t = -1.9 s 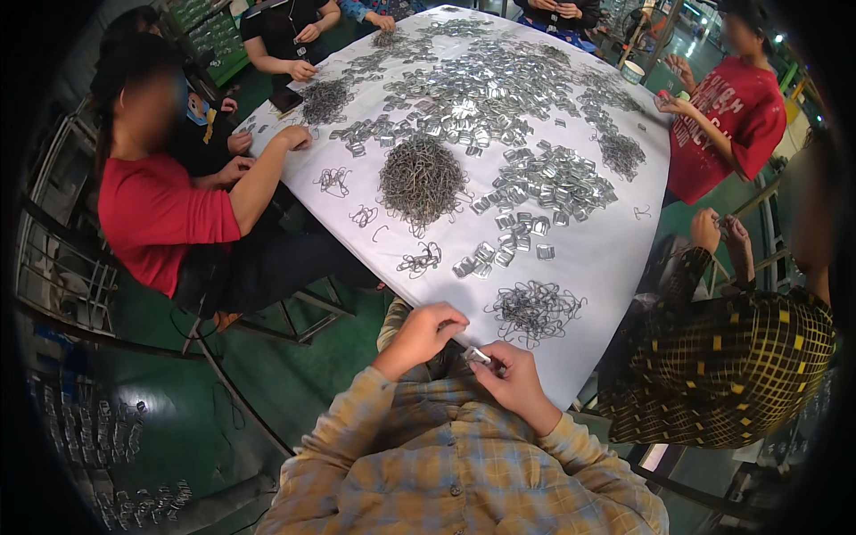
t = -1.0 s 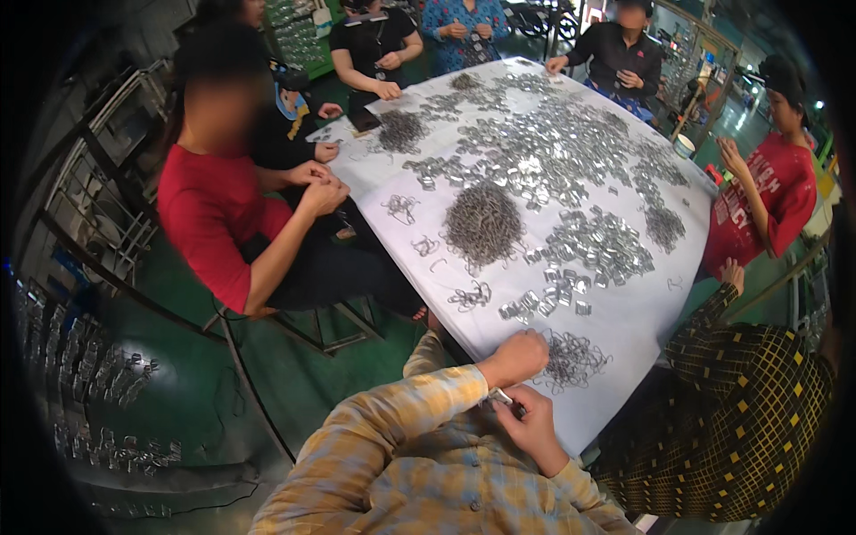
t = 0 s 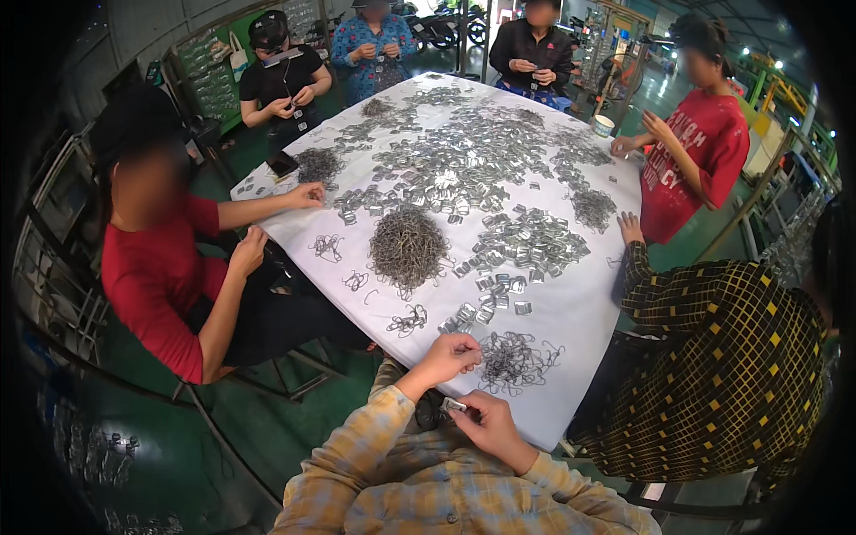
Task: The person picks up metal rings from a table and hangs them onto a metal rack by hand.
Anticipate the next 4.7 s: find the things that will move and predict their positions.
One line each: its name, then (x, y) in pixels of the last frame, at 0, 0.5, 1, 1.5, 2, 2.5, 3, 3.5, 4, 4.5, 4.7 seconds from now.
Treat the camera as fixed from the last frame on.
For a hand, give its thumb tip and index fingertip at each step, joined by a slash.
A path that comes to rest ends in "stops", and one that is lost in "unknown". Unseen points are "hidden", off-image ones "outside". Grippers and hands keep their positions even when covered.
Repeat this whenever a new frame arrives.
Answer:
chain of metal buckle rings and wire hooks: (452, 405) (457, 386) (449, 386) (438, 390) (433, 389) (444, 386) (440, 400) (440, 413) (440, 407) (454, 393) (456, 393)
silver rectangular buckle ring: hidden hidden hidden (517, 308) (493, 302) (456, 352) (448, 386) (445, 407) (444, 401) (454, 389) (456, 389)
bent wire hook: (479, 353) (451, 383) (447, 378) hidden hidden hidden hidden hidden hidden hidden hidden
bent wire hook: hidden hidden hidden hidden hidden hidden hidden (473, 351) (471, 354) (449, 382) (451, 378)
left hand: (478, 357)/(479, 357) (448, 386)/(446, 383) (442, 383)/(442, 378) (430, 385)/(429, 380) (425, 384)/(424, 377) (435, 380)/(433, 376) (431, 401)/(431, 396) (461, 356)/(466, 350) (460, 355)/(457, 350) (446, 391)/(441, 386) (445, 388)/(439, 384)
right hand: (452, 413)/(454, 407) (458, 391)/(461, 387) (449, 392)/(451, 384) (451, 385)/(452, 375) (486, 318)/(486, 303) (466, 354)/(463, 347) (450, 393)/(452, 385) (444, 418)/(446, 410) (445, 413)/(447, 406) (452, 399)/(457, 392) (452, 397)/(457, 392)

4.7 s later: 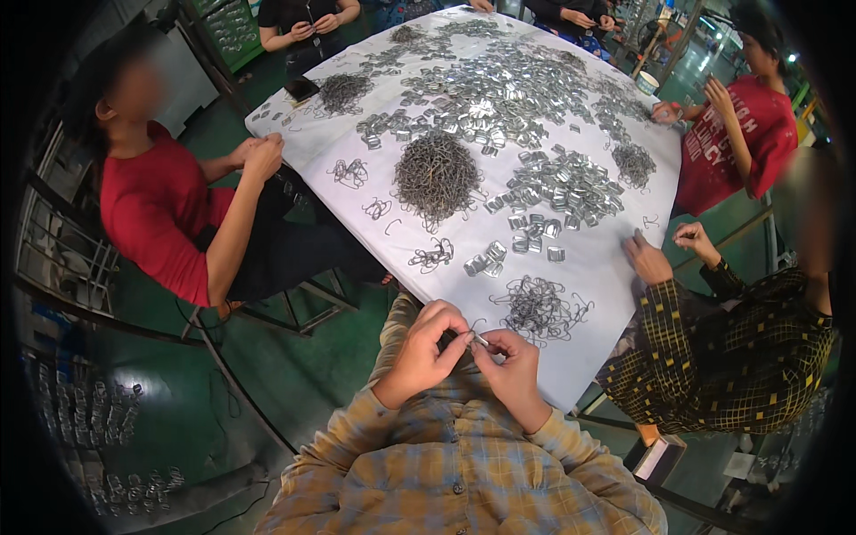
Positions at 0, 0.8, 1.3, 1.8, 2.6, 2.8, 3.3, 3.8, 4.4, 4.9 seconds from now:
silver rectangular buckle ring: (475, 266) (476, 264) (478, 310) (487, 350) (490, 346) (491, 339) (480, 335) hidden hidden hidden
silver rectangular buckle ring: hidden hidden hidden (555, 254) (555, 254) (555, 254) (555, 254) (556, 256) (525, 278) (487, 322)
bent wire hook: hidden hidden hidden hidden (493, 295) (486, 301) (479, 324) hidden hidden hidden
left hand: (468, 336)/(462, 332) (458, 340)/(454, 338) (457, 335)/(454, 331) (462, 354)/(464, 349) (484, 295)/(486, 293) (476, 312)/(475, 308) (471, 333)/(471, 329) stops
right hand: (473, 346)/(479, 341) (480, 276)/(482, 264) (476, 321)/(477, 317) (483, 358)/(485, 355) (485, 358)/(491, 353) (485, 351)/(492, 348) (473, 345)/(480, 342) (547, 263)/(560, 253) (525, 282)/(528, 276) (489, 330)/(492, 323)

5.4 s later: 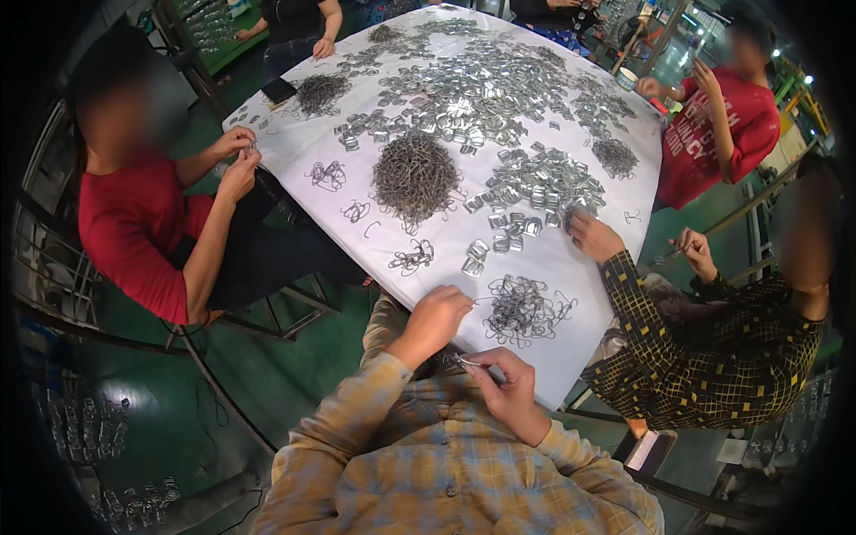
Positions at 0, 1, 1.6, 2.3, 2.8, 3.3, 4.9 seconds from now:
chain of metal buckle rings and wire hooks: (461, 362) (466, 347) (462, 344) (457, 345) (463, 343) (469, 373) (464, 375)
silver rectangular buckle ring: (468, 361) (476, 344) hidden hidden hidden hidden hidden
silver rectangular buckle ring: (472, 266) (472, 266) (472, 266) (480, 286) (471, 326) (478, 376) (470, 377)
bent wire hook: (479, 301) (468, 329) hidden hidden hidden hidden hidden
left hand: (467, 309)/(468, 306) (465, 329)/(461, 325) (452, 340)/(449, 334) (449, 341)/(446, 334) (454, 345)/(451, 337) (461, 329)/(464, 325) (478, 301)/(478, 298)
right hand: (472, 368)/(472, 359) (476, 351)/(476, 343) (485, 319)/(488, 313) (476, 288)/(485, 285) (471, 336)/(470, 328) (475, 384)/(478, 375) (466, 385)/(469, 376)

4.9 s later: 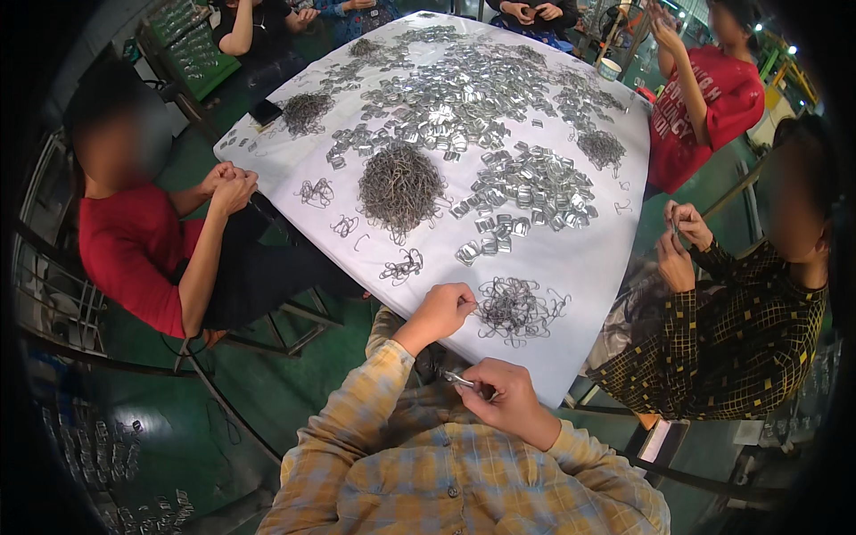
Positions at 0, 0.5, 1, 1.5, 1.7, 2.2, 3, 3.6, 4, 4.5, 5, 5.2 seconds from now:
chain of metal buckle rings and wire hooks: (457, 379) (462, 363) (465, 343) (459, 331) (453, 338) (412, 329) (170, 324) hidden hidden hidden hidden hidden
silver rectangular buckle ring: (461, 380) (462, 367) (460, 348) (452, 331) (446, 340) hidden hidden hidden hidden hidden hidden hidden
bent wire hook: (479, 309) (462, 286) (445, 312) (444, 325) (442, 330) hidden hidden hidden hidden hidden hidden hidden
left hand: (470, 304)/(471, 302) (452, 289)/(455, 285) (438, 321)/(437, 318) (438, 335)/(436, 330) (436, 333)/(435, 330) (380, 316)/(377, 312) unknown
right hand: (460, 388)/(463, 379) (462, 376)/(466, 368) (460, 355)/(467, 349) (453, 342)/(458, 335) (444, 345)/(449, 336) (444, 327)/(453, 316) (443, 321)/(437, 293) (446, 315)/(438, 287) (447, 313)/(441, 285) stops

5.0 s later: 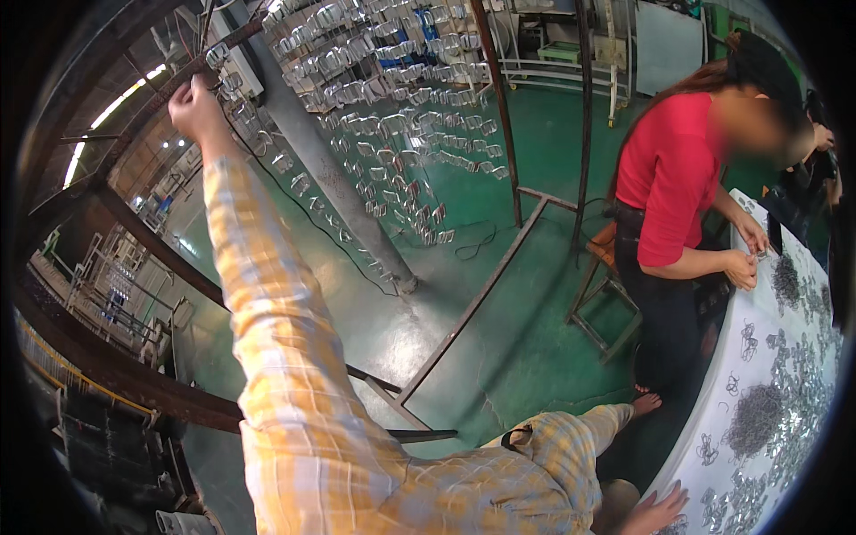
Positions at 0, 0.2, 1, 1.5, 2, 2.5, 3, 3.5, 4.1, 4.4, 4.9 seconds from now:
chain of metal buckle rings and wire hooks: (284, 167) (284, 167) (305, 176) (309, 181) (305, 181) (311, 179) (298, 183) hidden hidden hidden hidden
silver buckle ring with wire hook: hidden hidden hidden hidden hidden (373, 244) (417, 284) (558, 329) (647, 416) (641, 435) (640, 449)
left hand: (195, 75)/(188, 86) (239, 187)/(240, 195) (392, 240)/(389, 236) (406, 243)/(397, 241) (387, 261)/(385, 257) (384, 253)/(381, 247) (423, 279)/(414, 275) (559, 324)/(555, 314) (643, 417)/(648, 405) (640, 437)/(648, 424) (639, 451)/(648, 439)

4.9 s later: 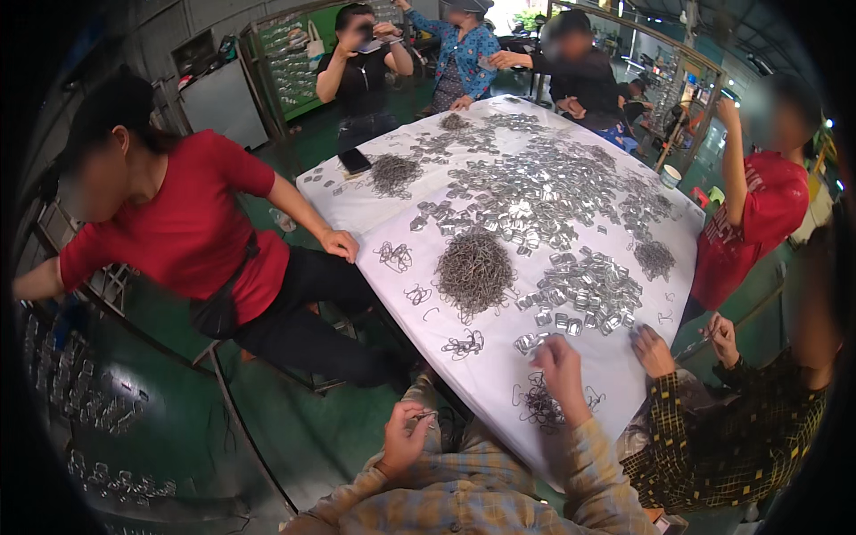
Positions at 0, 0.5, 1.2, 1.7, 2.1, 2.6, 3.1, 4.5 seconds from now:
silver rectangular buckle ring: (538, 350) (467, 411) (461, 423) (467, 437) (471, 439) (468, 440) (476, 423) (466, 429)
silver buckle ring with wire hook: (427, 416) (454, 430) (451, 434) hidden hidden hidden hidden hidden
bent wire hook: hidden hidden hidden hidden hidden (506, 385) (470, 415) hidden
left hand: (430, 417)/(420, 406) (456, 431)/(450, 398) (455, 437)/(451, 401) (476, 407)/(487, 397) (495, 409)/(496, 402) (493, 395)/(493, 392) (464, 414)/(462, 412) (459, 423)/(458, 420)
right hand: (543, 347)/(541, 346) (464, 418)/(465, 409) (463, 430)/(462, 419) (468, 443)/(466, 434) (473, 446)/(470, 436) (470, 446)/(466, 437) (475, 431)/(477, 423) (549, 351)/(553, 342)

